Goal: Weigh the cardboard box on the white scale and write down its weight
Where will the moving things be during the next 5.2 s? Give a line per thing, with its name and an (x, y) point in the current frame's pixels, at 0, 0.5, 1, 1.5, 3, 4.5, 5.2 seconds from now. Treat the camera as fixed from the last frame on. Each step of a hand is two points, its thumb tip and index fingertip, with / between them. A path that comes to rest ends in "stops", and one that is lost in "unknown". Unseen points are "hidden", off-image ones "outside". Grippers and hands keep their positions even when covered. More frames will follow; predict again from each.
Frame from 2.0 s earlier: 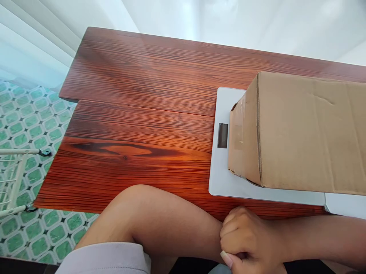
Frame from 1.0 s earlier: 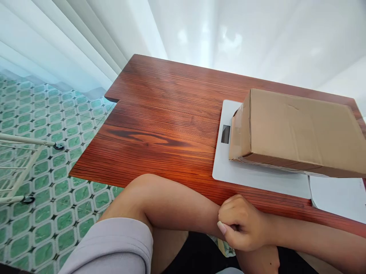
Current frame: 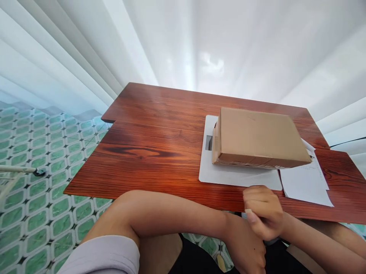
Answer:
brown cardboard box: (259, 139) (259, 139) (259, 139) (257, 139) (231, 120) (167, 125) (167, 128)
left hand: outside/(254, 257) (276, 201)/(268, 210) (217, 141)/(205, 123) (226, 145)/(221, 131) (188, 132)/(189, 113) (118, 132)/(123, 118) (119, 137)/(120, 128)
right hand: (247, 210)/(264, 224) (350, 176)/(332, 191) (310, 150)/(297, 136) (302, 152)/(288, 137) (280, 133)/(271, 115) (195, 128)/(193, 117) (192, 134)/(192, 121)

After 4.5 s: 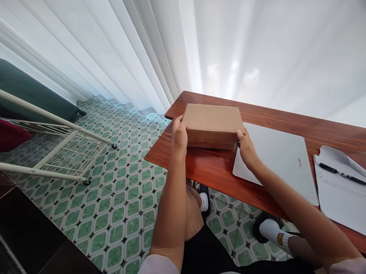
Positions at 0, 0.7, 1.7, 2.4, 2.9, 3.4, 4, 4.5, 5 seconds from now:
brown cardboard box: (213, 125) (211, 127) (203, 127) stops
black pen: (343, 175) (343, 175) (343, 175) (332, 170) (358, 166) outside outside outside outside
left hand: (186, 124)/(188, 116) (184, 128)/(182, 122) (302, 201)/(310, 203) outside outside outside outside stops
right hand: (239, 130)/(235, 121) (235, 134)/(234, 124) (357, 174)/(348, 168) (349, 179)/(343, 173) outside outside outside stops

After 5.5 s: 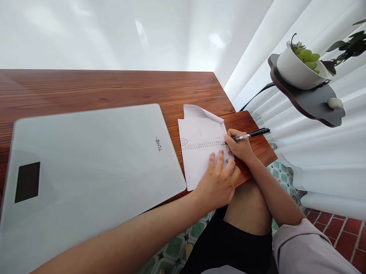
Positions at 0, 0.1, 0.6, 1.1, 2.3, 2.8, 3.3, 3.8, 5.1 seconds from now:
black pen: (248, 135) (248, 136) (231, 137) (214, 134) (208, 134) (218, 137) stops
right hand: (224, 136)/(230, 143) (223, 136)/(229, 144) (227, 129)/(229, 124) (221, 130)/(225, 137) (216, 136)/(209, 142) (84, 163)/(77, 152) outside unknown

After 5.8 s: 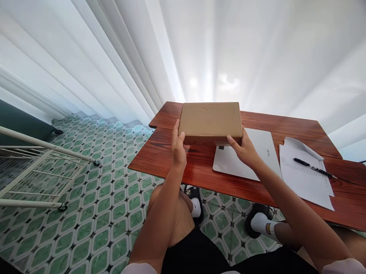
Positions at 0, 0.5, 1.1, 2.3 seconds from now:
brown cardboard box: (210, 123) (246, 124) (265, 136) (263, 140)
left hand: (182, 132)/(179, 118) (209, 136)/(212, 123) (229, 148)/(230, 131) (229, 149)/(230, 133)
right hand: (228, 135)/(232, 119) (267, 141)/(269, 127) (289, 152)/(285, 142) (285, 153)/(281, 150)

